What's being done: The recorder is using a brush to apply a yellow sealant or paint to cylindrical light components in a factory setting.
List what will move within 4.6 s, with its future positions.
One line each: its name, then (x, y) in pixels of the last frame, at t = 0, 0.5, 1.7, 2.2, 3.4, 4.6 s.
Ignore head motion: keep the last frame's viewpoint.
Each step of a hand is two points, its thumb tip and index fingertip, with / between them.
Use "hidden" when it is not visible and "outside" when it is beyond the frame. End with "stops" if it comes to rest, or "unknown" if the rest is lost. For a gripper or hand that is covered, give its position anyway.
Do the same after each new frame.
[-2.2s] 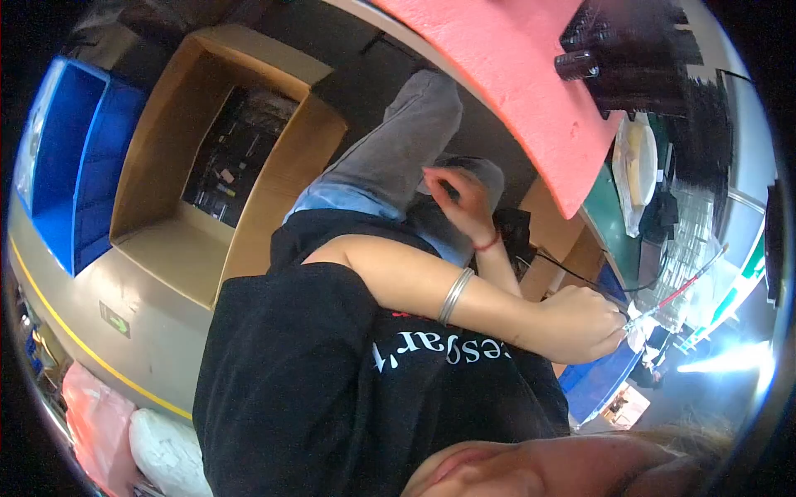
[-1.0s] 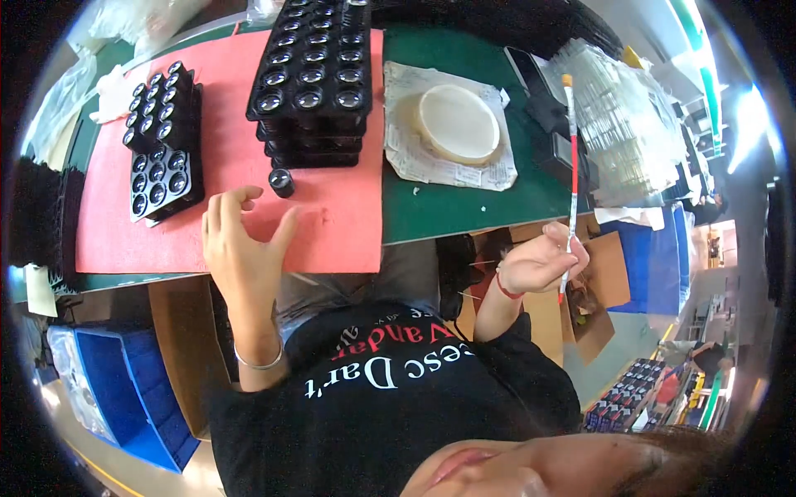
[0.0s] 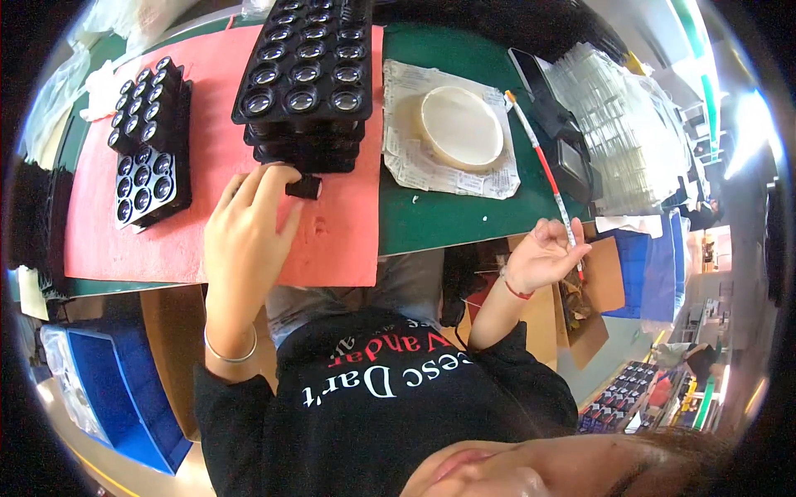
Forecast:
red and white paintbrush: (551, 181) (470, 241) (450, 253) (451, 248) (547, 182) (460, 240)
black cylindrical lens component: (303, 186) (315, 211) (310, 227) (312, 228) (301, 235) (315, 230)
left hand: (289, 206)/(292, 176) (308, 228)/(307, 207) (307, 238)/(306, 222) (308, 240)/(307, 227) (296, 249)/(293, 222) (319, 253)/(311, 231)
right hand: (591, 252)/(575, 220) (565, 259)/(538, 255) (540, 280)/(530, 264) (527, 282)/(524, 267) (579, 206)/(565, 198) (580, 249)/(547, 245)

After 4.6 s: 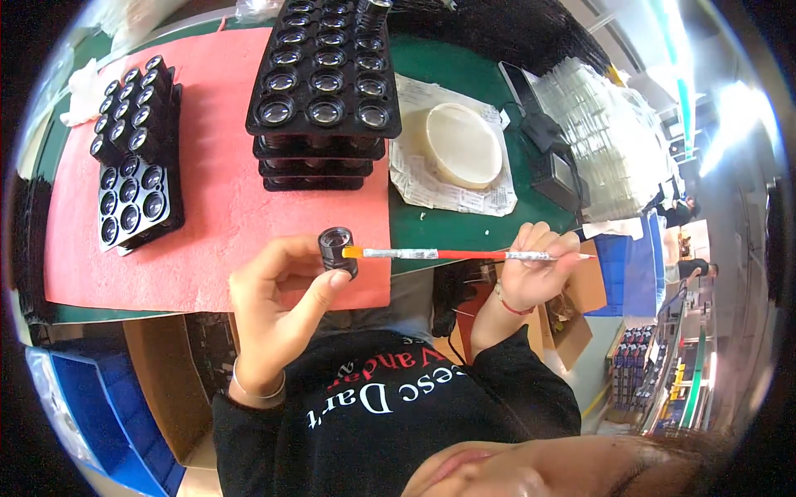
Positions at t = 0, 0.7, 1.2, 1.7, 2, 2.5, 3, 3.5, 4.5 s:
red and white paintbrush: (470, 255) (473, 243) (494, 228) (492, 227) (486, 231) (530, 232) (547, 185) (553, 160) (475, 239)
black cylindrical lens component: (337, 251) (340, 255) (120, 214) (120, 154) stops
black cylindrical lens component: (374, 14) (374, 14) (374, 14) (374, 14) (374, 14) (365, 8) (365, 248) (362, 237) (355, 232)
left hand: (339, 274)/(328, 251) (336, 274)/(335, 247) (144, 221)/(123, 207) (125, 171)/(106, 167) (177, 83)/(158, 64) (362, 22)/outside (358, 267)/(365, 238) (347, 256)/(355, 220) (358, 256)/(347, 228)
right hand: (583, 259)/(552, 256) (568, 244)/(542, 243) (567, 240)/(548, 243) (566, 241)/(548, 240) (565, 243)/(543, 241) (596, 261)/(574, 253) (573, 205)/(562, 197) (592, 164)/(572, 164) (575, 242)/(548, 243)

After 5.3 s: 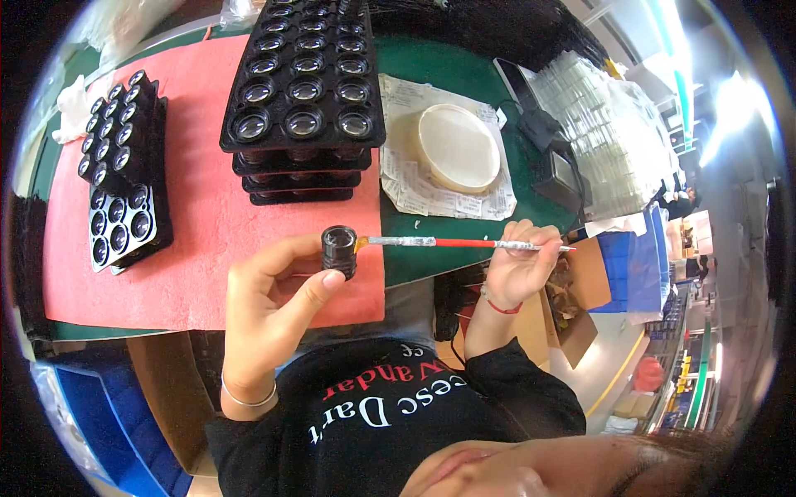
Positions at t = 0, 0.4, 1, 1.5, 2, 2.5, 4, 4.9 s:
red and white paintbrush: (468, 244) (484, 239) (483, 235) (477, 244) (546, 201) (555, 164) (502, 224) (479, 243)
black cylindrical lens component: (338, 251) (229, 249) (88, 190) hidden hidden hidden (85, 186) (85, 186)
black cylindrical lens component: outside outside outside outside outside (370, 287) (359, 258) (353, 260)
left hand: (339, 275)/(335, 243) (230, 269)/(205, 236) (95, 204)/(81, 201) (222, 24)/outside outside (353, 303)/(370, 265) (367, 281)/(340, 257) (356, 284)/(345, 253)
right hand: (562, 242)/(535, 244) (569, 252)/(545, 252) (568, 252)/(543, 251) (564, 253)/(539, 254) (603, 230)/(586, 225) (603, 176)/(581, 172) (583, 210)/(564, 219) (573, 241)/(547, 241)

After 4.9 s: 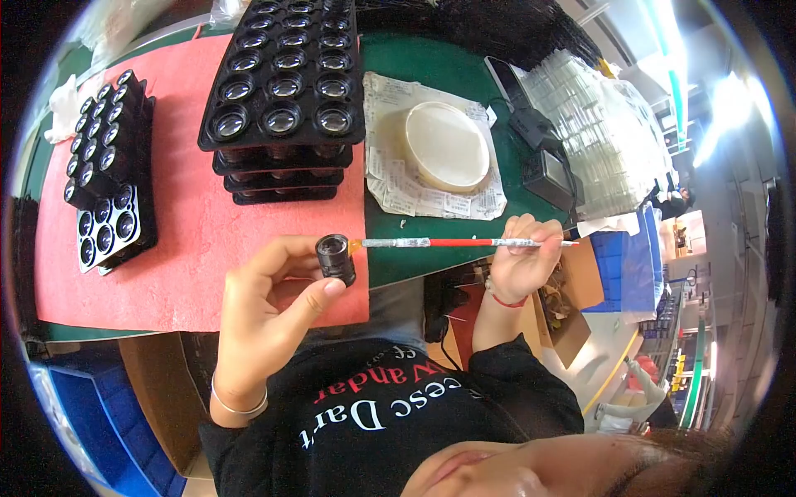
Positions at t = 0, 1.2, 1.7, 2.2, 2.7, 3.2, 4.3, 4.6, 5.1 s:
red and white paintbrush: (468, 242) (485, 225) (480, 228) (496, 198) (532, 214) (519, 230) (442, 246) (441, 249) (450, 248)
black cylindrical lens component: (336, 258) (110, 186) stops
black cylindrical lens component: outside outside outside outside (292, 248) (313, 242) (311, 239) (309, 241) (301, 239)
left hand: (338, 283)/(327, 252) (115, 205)/(95, 192) (300, 11)/outside outside (292, 264)/(282, 233) (305, 260)/(297, 231) (316, 264)/(298, 241) (312, 266)/(298, 243) (305, 263)/(293, 241)
right hand: (564, 240)/(537, 241) (567, 243)/(543, 244) (561, 241)/(538, 240) (569, 235)/(551, 230) (586, 259)/(569, 247) (587, 266)/(561, 259) (548, 254)/(520, 255) (547, 257)/(518, 255) (548, 262)/(523, 258)

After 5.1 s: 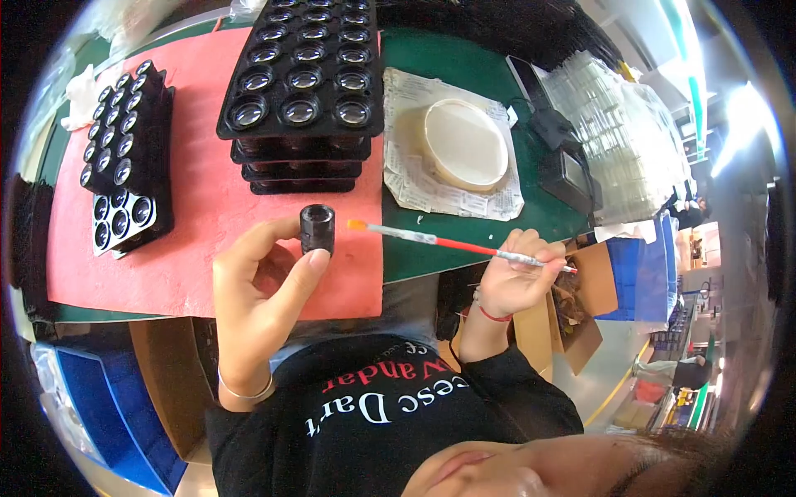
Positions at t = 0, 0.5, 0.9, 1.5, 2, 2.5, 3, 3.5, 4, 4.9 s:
red and white paintbrush: (465, 246) (456, 251) (454, 247) (455, 242) (455, 242) (458, 270) (527, 243) (568, 219) (589, 182) (532, 237)
black cylindrical lens component: (317, 230) (323, 232) (317, 230) (96, 221) (100, 216) hidden hidden hidden hidden hidden
black cylindrical lens component: outside outside outside outside outside outside outside (332, 252) (329, 247) (342, 248)
left hand: (320, 254)/(309, 232) (329, 251)/(315, 233) (321, 248)/(311, 230) (122, 230)/(102, 224) (115, 202)/(97, 196) outside outside (337, 265)/(338, 236) (331, 260)/(328, 226) (348, 267)/(322, 244)
right hand: (563, 264)/(538, 259) (550, 270)/(533, 265) (545, 271)/(530, 265) (543, 273)/(528, 265) (543, 269)/(529, 264) (540, 273)/(518, 271) (596, 274)/(571, 266) (616, 240)/(596, 232) (647, 180)/(625, 182) (614, 245)/(592, 246)

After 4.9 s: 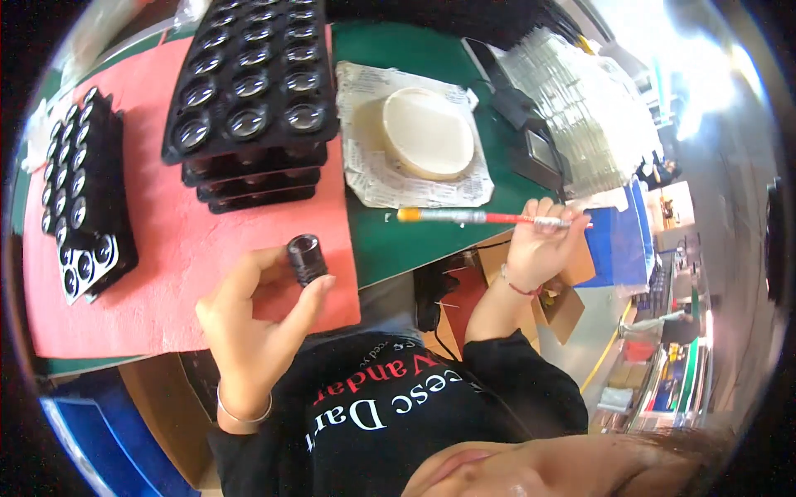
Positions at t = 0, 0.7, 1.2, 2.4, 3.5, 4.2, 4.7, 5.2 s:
red and white paintbrush: (502, 219) (450, 252) (449, 247) (474, 230) (494, 193) (495, 194) (506, 178) (533, 174)
black cylindrical lens component: (307, 260) (308, 262) (308, 264) (53, 251) hidden hidden hidden (42, 227)
black plastic tray with round holes: (254, 65) (254, 65) (254, 65) (254, 65) outside outside outside outside
black cylindrical lens component: hidden hidden hidden hidden (197, 139) (197, 139) (197, 139) (306, 263)
left hand: (316, 279)/(285, 259) (319, 282)/(292, 262) (309, 289)/(298, 261) (61, 266)/(47, 258) outside outside (186, 191)/(150, 132) (298, 270)/(275, 234)
right hand: (589, 217)/(566, 221) (544, 253)/(528, 246) (541, 245)/(527, 239) (548, 232)/(533, 228) (558, 242)/(543, 234) (548, 249)/(535, 239) (558, 232)/(543, 225) (596, 207)/(576, 197)

